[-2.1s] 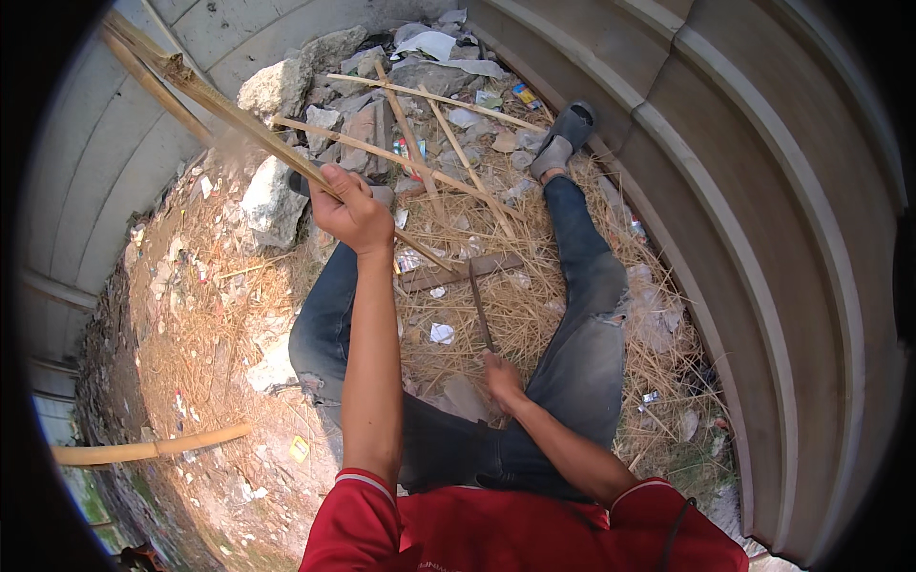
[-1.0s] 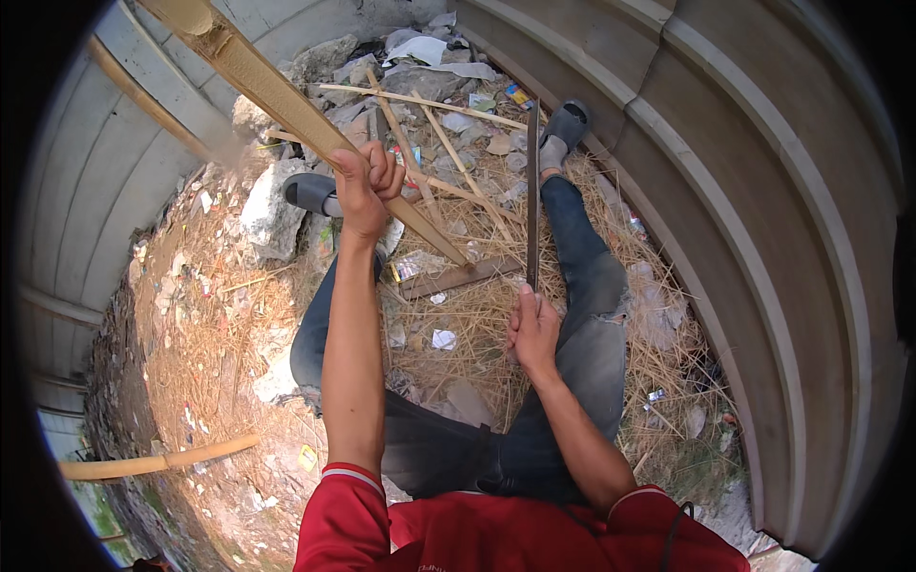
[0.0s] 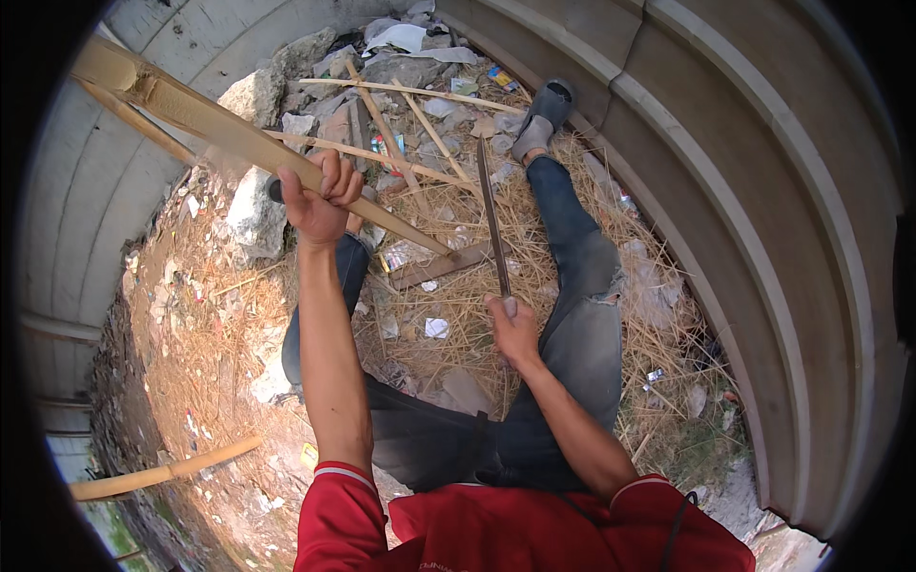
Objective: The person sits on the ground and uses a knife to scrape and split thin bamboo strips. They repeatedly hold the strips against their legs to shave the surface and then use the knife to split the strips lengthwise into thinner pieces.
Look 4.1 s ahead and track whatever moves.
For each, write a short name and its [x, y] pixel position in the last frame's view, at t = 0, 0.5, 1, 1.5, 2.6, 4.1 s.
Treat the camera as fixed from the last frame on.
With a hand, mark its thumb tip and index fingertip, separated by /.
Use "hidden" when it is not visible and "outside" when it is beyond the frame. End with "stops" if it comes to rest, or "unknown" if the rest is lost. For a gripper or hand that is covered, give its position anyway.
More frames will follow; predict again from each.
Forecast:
long machete knife with wooden handle: [497, 246] [498, 251] [466, 305] [503, 284] [472, 310] [461, 267]
wide flat bamboo strip: [303, 172] [314, 176] [298, 188] [361, 151] [300, 192] [274, 94]
left hand: [271, 172]/[322, 191] [333, 167]/[327, 194] [286, 175]/[312, 198] [364, 136]/[369, 159] [297, 176]/[310, 185] unknown
right hand: [491, 300]/[496, 321] [494, 309]/[499, 321] [471, 352]/[475, 362] [499, 333]/[503, 343] [479, 360]/[484, 367] [486, 330]/[492, 355]

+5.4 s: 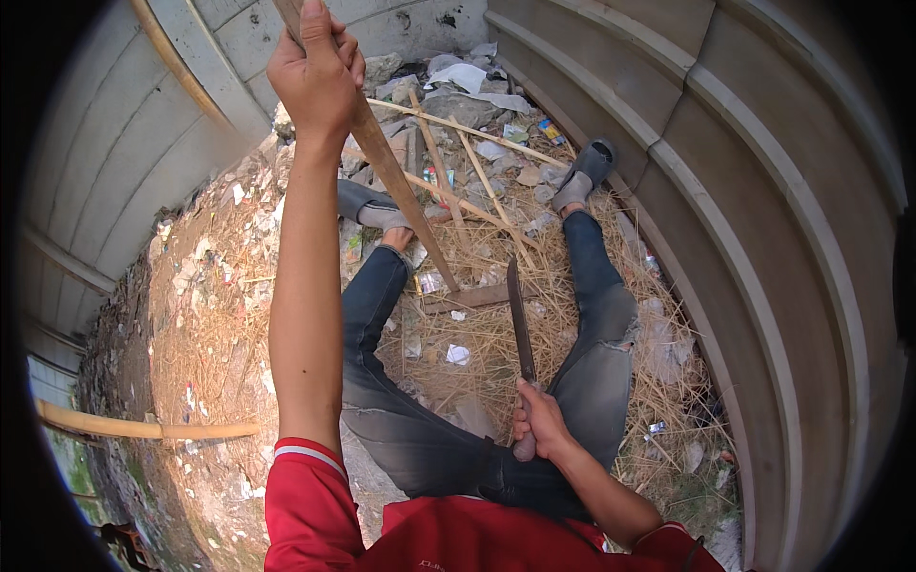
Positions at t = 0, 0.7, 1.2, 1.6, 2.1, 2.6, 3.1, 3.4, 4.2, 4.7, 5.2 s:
long machete knife with wooden handle: [522, 343] [471, 334] [460, 311] [400, 228] [392, 214] [403, 231] [417, 228] [433, 235] [438, 158] [442, 163] [411, 109]
wide flat bamboo strip: [375, 143] [353, 157] [346, 160] [354, 169] [342, 137] [345, 124] [361, 121] [374, 125] [415, 116] [408, 114] [389, 94]
left hand: [311, 5]/[334, 32] [269, 34]/[301, 57] [259, 41]/[296, 63] [264, 54]/[304, 69] [287, 52]/[317, 62] [335, 136]/[335, 134] [382, 159]/[378, 153] [407, 203]/[400, 191] [432, 212]/[432, 205] [429, 205]/[429, 198] [430, 197]/[431, 192]
right hand: [518, 378]/[519, 400] [480, 356]/[477, 367] [466, 334]/[461, 347] [422, 285]/[414, 307] [427, 258]/[416, 283] [426, 235]/[405, 269] [444, 241]/[427, 268] [453, 263]/[442, 286] [480, 171]/[453, 190] [466, 197]/[449, 223] [436, 94]/[411, 114]

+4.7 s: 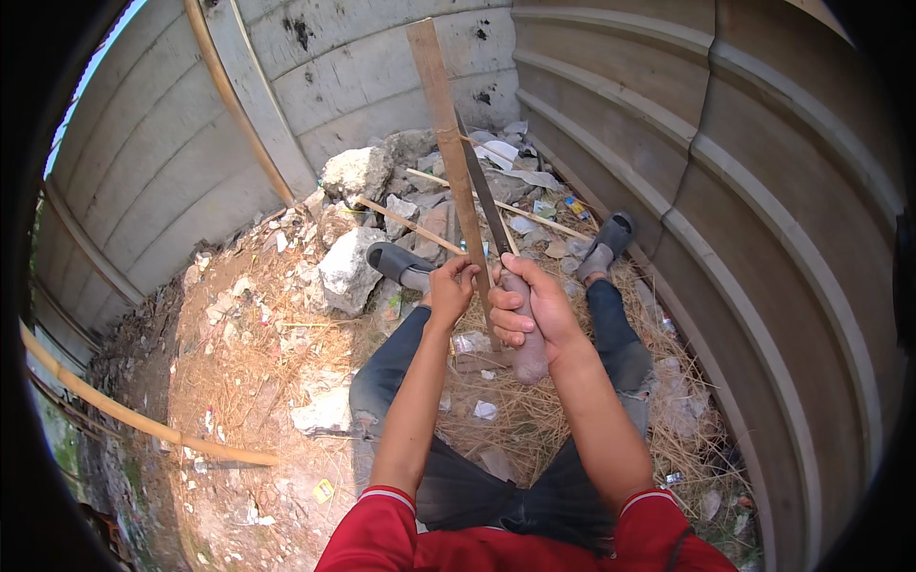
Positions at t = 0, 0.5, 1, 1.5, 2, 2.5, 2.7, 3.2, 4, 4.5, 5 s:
long machete knife with wooden handle: [495, 229] [484, 187] [637, 119] [727, 285] [659, 321] [563, 396] [573, 359] [539, 319] [553, 309] [514, 379] [537, 378]
wide flat bamboo strip: [459, 186] [446, 168] [464, 185] [419, 203] [462, 114] [406, 232] [426, 246] [437, 237] [451, 254] [410, 250] [357, 250]
left hand: [474, 267]/[474, 260] [476, 259]/[477, 254] [482, 272]/[483, 269] [479, 275]/[464, 272] [506, 123]/[504, 100] [450, 268]/[444, 267] [471, 280]/[466, 280] [468, 274]/[470, 269] [484, 283]/[480, 280] [454, 280]/[450, 280] [342, 230]/[307, 234]
right hand: [513, 256]/[499, 275] [500, 178]/[486, 192] [649, 165]/[655, 178] [728, 321]/[723, 327] [652, 372]/[638, 378] [572, 434]/[583, 413] [574, 412]/[586, 390] [522, 390]/[540, 365] [537, 365]/[557, 342] [518, 415]/[527, 394] [534, 417]/[544, 399]

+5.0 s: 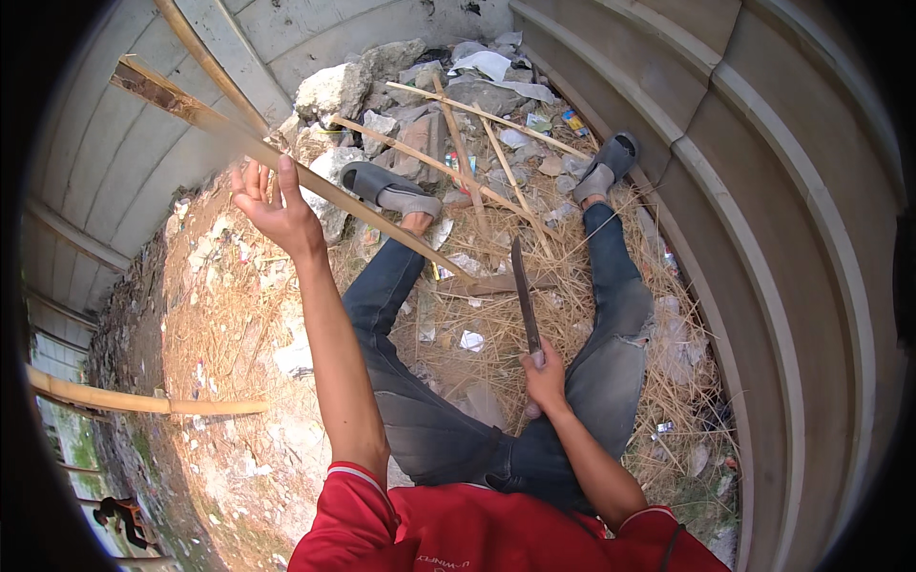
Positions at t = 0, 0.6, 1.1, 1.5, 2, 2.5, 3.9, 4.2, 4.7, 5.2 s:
long machete knife with wooden handle: [527, 312] [515, 311] [559, 178] [503, 308] [534, 264] [636, 182] [506, 329] [557, 208] [553, 232] [542, 275]
wide flat bamboo strip: [308, 179] [378, 172] [402, 167] [409, 169] [425, 169] [416, 168] [386, 173] [382, 177] [388, 169] [399, 165]
left hand: [286, 158]/[250, 168] [396, 159]/[409, 203] [406, 150]/[436, 178] [417, 148]/[443, 173] [433, 151]/[451, 175] [428, 157]/[445, 175] [402, 165]/[415, 185] [388, 172]/[409, 190] [396, 169]/[415, 186] [418, 161]/[417, 179]
right hand: [523, 356]/[534, 335] [516, 365]/[524, 335] [548, 244]/[554, 223] [508, 354]/[516, 360] [518, 324]/[522, 329] [535, 268]/[534, 288] [510, 358]/[513, 376] [543, 274]/[525, 296] [548, 292]/[535, 316] [541, 322]/[527, 344]

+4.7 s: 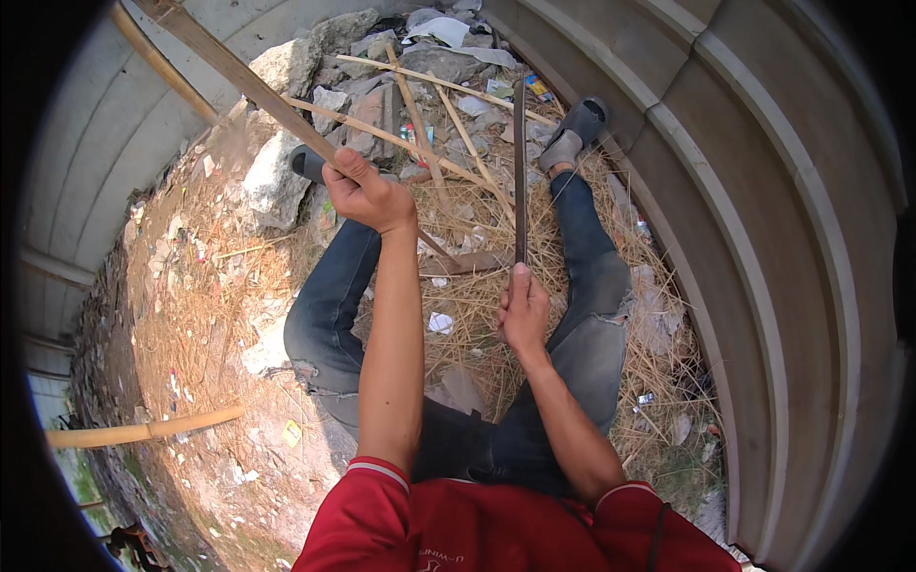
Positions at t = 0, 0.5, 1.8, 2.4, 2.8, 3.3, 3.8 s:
long machete knife with wooden handle: [520, 207] [509, 253] [522, 226] [499, 289] [485, 270] [475, 258] [479, 291]
wide flat bamboo strip: [329, 154] [341, 148] [291, 166] [327, 157] [323, 160] [331, 163] [281, 176]
left hand: [337, 154]/[361, 170] [362, 142]/[363, 162] [311, 176]/[339, 189] [324, 174]/[363, 196] [310, 174]/[354, 190] [320, 178]/[361, 195] [283, 193]/[341, 197]
right hand: [517, 273]/[505, 299] [512, 304]/[498, 328] [528, 277]/[512, 301] [508, 325]/[502, 353] [496, 329]/[491, 344] [480, 319]/[479, 336] [483, 328]/[488, 343]

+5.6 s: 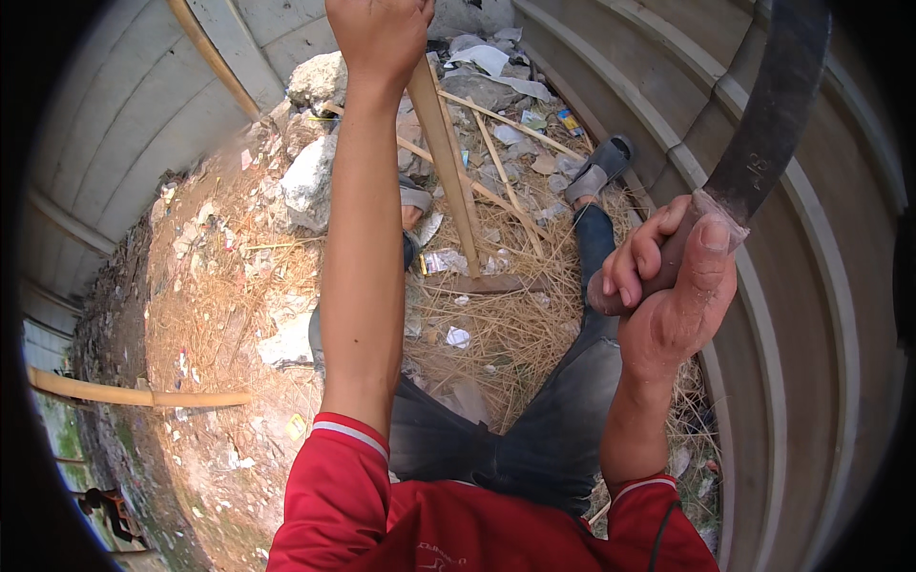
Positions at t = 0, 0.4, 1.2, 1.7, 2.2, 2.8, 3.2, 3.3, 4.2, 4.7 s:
long machete knife with wooden handle: [751, 157] [591, 211] [706, 238] [658, 157] [522, 270] [469, 303] [472, 325] [475, 318] [521, 299] [494, 287]
wide flat bamboo strip: [426, 107] [398, 92] [424, 99] [425, 108] [376, 119] [370, 128] [365, 131] [361, 135] [316, 196] [278, 293]
left hand: outside outside outside/[411, 10] outside/[423, 20] [295, 12]/[345, 36] [282, 24]/[336, 46] [262, 37]/[321, 57] [261, 34]/[322, 53] [268, 179]/[295, 161] [99, 317]/[158, 287]
right hand: [683, 223]/[642, 228] [603, 283]/[582, 313] [616, 314]/[576, 318] [604, 249]/[573, 269] [515, 316]/[515, 333] [469, 339]/[475, 351] [468, 347]/[476, 354] [472, 347]/[480, 356] [514, 337]/[520, 349] [509, 340]/[518, 351]

